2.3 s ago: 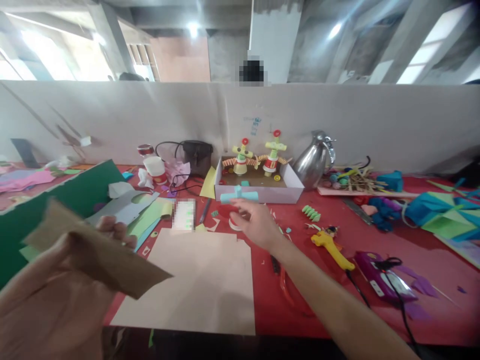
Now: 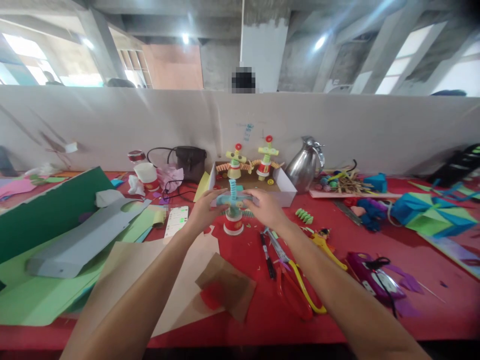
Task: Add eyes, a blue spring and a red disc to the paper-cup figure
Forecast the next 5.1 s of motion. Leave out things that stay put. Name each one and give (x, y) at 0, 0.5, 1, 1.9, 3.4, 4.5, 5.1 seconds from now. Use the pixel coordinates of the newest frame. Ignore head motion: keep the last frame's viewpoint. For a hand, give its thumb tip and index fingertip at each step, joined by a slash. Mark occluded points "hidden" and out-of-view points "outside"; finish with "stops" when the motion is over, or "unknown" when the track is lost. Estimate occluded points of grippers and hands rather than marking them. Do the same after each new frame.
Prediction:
brown cardboard piece: (227, 285) (227, 285) (227, 285) (234, 283) (76, 247) (101, 244) (101, 244)
red paper disc: (212, 295) (212, 295) (212, 295) (231, 279) hidden (227, 284) (227, 262)
left hand: (227, 204)/(229, 191) (214, 201)/(213, 186) unknown
right hand: (244, 200)/(240, 192) (261, 198)/(258, 191) (266, 319)/(268, 327) (255, 304)/(254, 304) (221, 329)/(214, 308) (237, 328)/(231, 309) (236, 328)/(231, 308)

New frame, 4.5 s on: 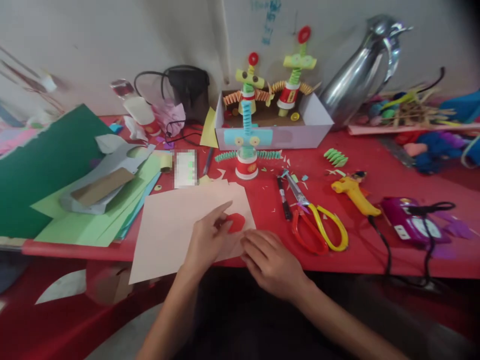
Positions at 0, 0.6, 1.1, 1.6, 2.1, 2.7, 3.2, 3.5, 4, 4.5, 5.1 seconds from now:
red paper disc: (235, 223) (235, 204) (224, 205) (224, 208) (227, 215) (238, 209) stops
yellow hot glue gun: (354, 193) (354, 193) (354, 193) (354, 193) (354, 193) (354, 193) (354, 193) (354, 193) (353, 182) (348, 183) (353, 186)
left hand: (227, 221)/(229, 202) (229, 203)/(230, 197) (220, 205)/(219, 198) (220, 209)/(216, 199) (222, 214)/(222, 206) (230, 210)/(234, 198) (239, 221)/(243, 211) (227, 219)/(232, 214) (229, 217)/(231, 221) (230, 213)/(231, 214) (229, 216)/(230, 221)
right hand: (246, 256)/(240, 243) (245, 256)/(239, 242) (271, 254)/(259, 253) (321, 226)/(310, 224) (350, 198)/(352, 186) (307, 225)/(303, 213) (318, 203)/(315, 195) (319, 199)/(311, 187) (367, 191)/(355, 194) (362, 197)/(357, 183) unknown

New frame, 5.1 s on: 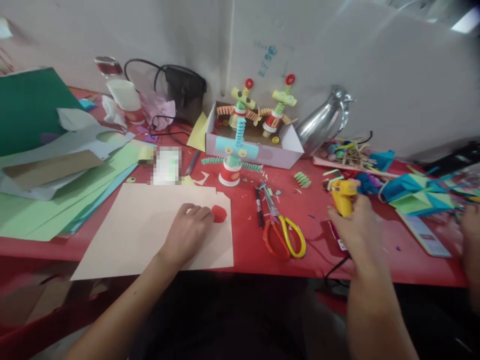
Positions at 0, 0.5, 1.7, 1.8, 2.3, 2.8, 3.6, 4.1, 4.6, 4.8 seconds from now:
red paper disc: (219, 213) (215, 209) (194, 204) (193, 205) hidden hidden (133, 173) stops
large peach paper sheet: (160, 228) (160, 228) (160, 228) (160, 228) (175, 254) (190, 249) stops
left hand: (209, 219)/(209, 225) (208, 216)/(209, 220) (193, 214)/(195, 216) (191, 215)/(194, 217) (128, 174)/(135, 177) (174, 189)/(182, 177) (227, 135)/(227, 132) (228, 143)/(228, 135) (226, 145)/(224, 132) (226, 145)/(224, 130)

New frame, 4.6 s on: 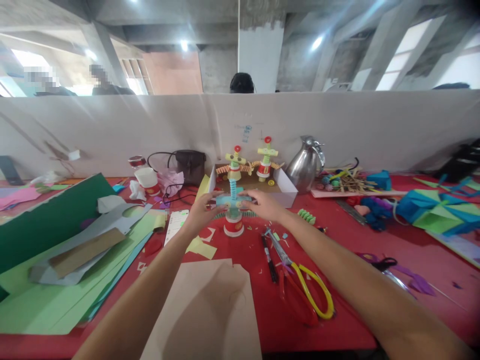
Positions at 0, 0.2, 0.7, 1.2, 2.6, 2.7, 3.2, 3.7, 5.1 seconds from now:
red and yellow scissors: (294, 274) (294, 274) (294, 274) (294, 274) (294, 274) (294, 274) (294, 274) (295, 271) (268, 215)
right hand: (241, 203)/(236, 196) (242, 202)/(236, 195) (247, 201)/(243, 192) (268, 213)/(266, 206) (247, 234)/(244, 207) (242, 224)/(240, 201) (299, 286)/(288, 262) (315, 298)/(296, 266) (264, 224)/(272, 207)

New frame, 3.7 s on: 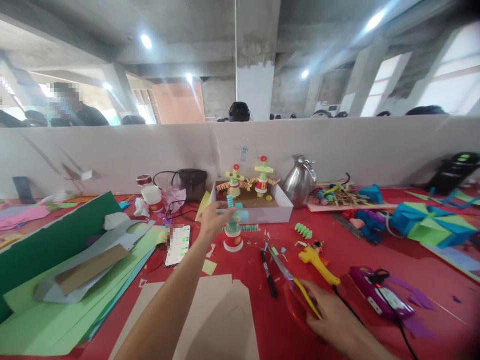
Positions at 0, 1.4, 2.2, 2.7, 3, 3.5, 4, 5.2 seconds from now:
red and yellow scissors: (294, 286) (260, 228) (259, 224) (257, 224) (275, 233) (293, 275) (294, 277) (294, 284)
left hand: (234, 208)/(229, 208) (240, 212)/(238, 213) stops
right hand: (316, 316)/(296, 282) (261, 238)/(269, 221) (262, 232)/(266, 221) (263, 230)/(267, 228) (278, 238)/(281, 228) (299, 286)/(299, 271) (302, 293)/(298, 277) (306, 296)/(301, 277)

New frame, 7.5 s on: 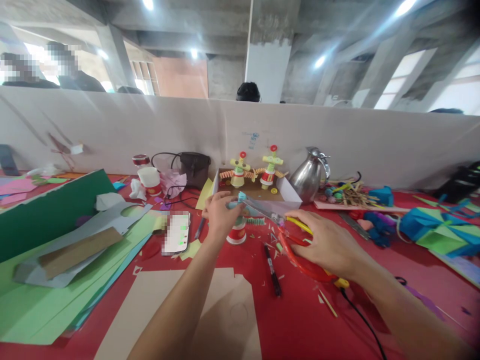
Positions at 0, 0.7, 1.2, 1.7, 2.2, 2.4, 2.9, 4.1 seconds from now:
red and yellow scissors: (285, 226) (289, 218) (288, 216) (288, 214) (287, 217) (288, 219) (290, 219) (298, 276)
left hand: (241, 204)/(240, 200) (244, 203)/(240, 200) (244, 203)/(241, 201) (244, 203)/(242, 200) (244, 204)/(242, 200) (244, 204)/(242, 200) (243, 202)/(239, 199) (185, 218)/(169, 202)
right hand: (290, 239)/(284, 217) (291, 230)/(284, 211) (290, 227)/(282, 207) (290, 224)/(283, 208) (292, 227)/(281, 210) (292, 228)/(283, 212) (293, 228)/(285, 213) (301, 288)/(305, 275)

